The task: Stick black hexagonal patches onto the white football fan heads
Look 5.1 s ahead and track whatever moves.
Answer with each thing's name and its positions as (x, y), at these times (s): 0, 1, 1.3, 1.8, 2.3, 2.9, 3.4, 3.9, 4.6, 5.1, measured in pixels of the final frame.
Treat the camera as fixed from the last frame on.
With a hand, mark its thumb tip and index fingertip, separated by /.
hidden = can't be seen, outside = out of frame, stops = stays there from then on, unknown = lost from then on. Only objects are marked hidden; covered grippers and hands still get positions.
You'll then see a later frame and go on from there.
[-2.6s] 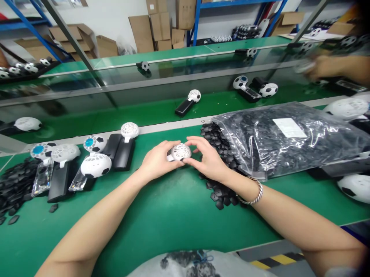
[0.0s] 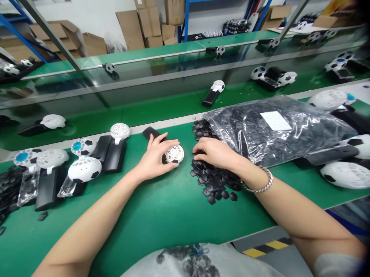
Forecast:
football fan with black handle: (168, 149) (170, 147) (170, 148) (174, 147) (176, 149) (175, 150) (173, 150) (174, 149) (176, 149) (171, 96)
left hand: (177, 166)/(179, 145) (178, 170)/(178, 146) (177, 167)/(178, 147) (177, 168)/(178, 147) (169, 168)/(178, 147) (179, 165)/(175, 147) (178, 165)/(176, 147) (177, 164)/(176, 147) (177, 162)/(176, 147) (173, 115)/(168, 103)
right hand: (194, 155)/(194, 154) (180, 163)/(177, 165) (176, 163)/(175, 154) (202, 143)/(204, 145) (195, 153)/(194, 153) (179, 160)/(175, 162) (178, 161)/(177, 161) (178, 160)/(179, 160) (177, 158)/(180, 159) (203, 146)/(201, 142)

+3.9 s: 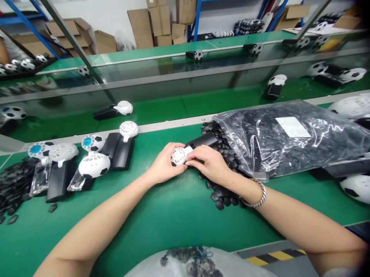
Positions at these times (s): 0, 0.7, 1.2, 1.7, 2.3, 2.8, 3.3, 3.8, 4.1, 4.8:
football fan with black handle: (186, 151) (188, 151) (184, 96) stops
football fan with black handle: (114, 110) (114, 110) (114, 110) (148, 132) (179, 151) (180, 152) (179, 150) (183, 154) stops
left hand: (186, 166)/(185, 148) (185, 164)/(185, 148) (183, 115)/(178, 102) unknown
right hand: (187, 162)/(187, 162) (186, 159)/(189, 160) (212, 148)/(210, 144) (213, 147)/(211, 149) (204, 151)/(198, 149) (191, 159)/(189, 160) (187, 157)/(189, 155) (206, 154)/(206, 155) (209, 159)/(210, 158) (192, 163)/(192, 164)

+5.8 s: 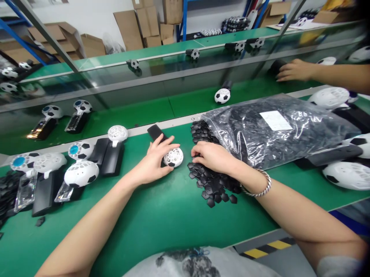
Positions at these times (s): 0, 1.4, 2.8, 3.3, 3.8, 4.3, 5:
left hand: (177, 169)/(181, 147) (181, 168)/(183, 153) (177, 171)/(180, 151) (179, 171)/(180, 151) (176, 167)/(182, 153) (167, 163)/(171, 147) (163, 164)/(171, 147)
right hand: (195, 160)/(194, 158) (180, 163)/(179, 159) (184, 161)/(181, 162) (179, 165)/(179, 166) (177, 162)/(182, 163) (191, 168)/(189, 163) (199, 111)/(202, 108)

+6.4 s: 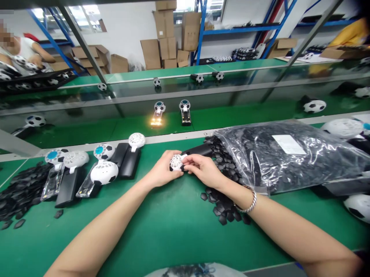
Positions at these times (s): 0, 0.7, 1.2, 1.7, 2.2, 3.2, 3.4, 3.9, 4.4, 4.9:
football fan with black handle: (184, 158) (184, 156) (163, 103) (168, 111) stops
football fan with lit handle: (158, 114) (158, 114) (158, 114) (168, 126) (180, 140) (180, 168) (181, 167) (187, 168) (182, 161) (182, 161)
left hand: (182, 172)/(182, 154) (182, 170)/(182, 156) (157, 113)/(154, 109) unknown
right hand: (186, 167)/(183, 166) (183, 166)/(184, 163) (216, 166)/(214, 164) (224, 164)/(214, 162) (217, 166)/(211, 167) (188, 175)/(191, 174) (187, 174)/(191, 168) (197, 172)/(198, 167) (199, 175)/(198, 175) (194, 171)/(193, 172)

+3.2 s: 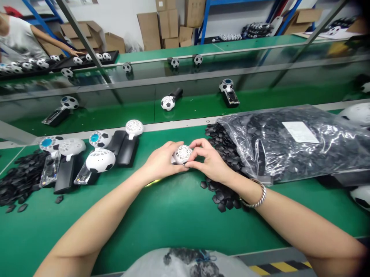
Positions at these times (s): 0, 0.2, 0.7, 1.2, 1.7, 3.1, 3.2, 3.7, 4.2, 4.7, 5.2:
football fan with lit handle: (179, 156) (179, 156) (183, 156) (177, 150) (178, 150) (177, 148) (177, 149) (180, 149) stops
left hand: (188, 168)/(185, 143) (188, 166)/(185, 145) (185, 164)/(188, 141) (169, 154)/(190, 142) (193, 167)/(191, 142) (170, 165)/(188, 151) (169, 165)/(188, 151) (179, 170)/(191, 153) (191, 167)/(195, 153) (188, 165)/(194, 153) (188, 164)/(194, 153)
right hand: (187, 164)/(191, 163) (186, 163)/(191, 156) (197, 161)/(198, 155) (199, 164)/(197, 164) (194, 160)/(192, 161) (216, 141)/(208, 141) (214, 143)/(206, 143) (198, 156)/(193, 157) (190, 161)/(190, 161) stops

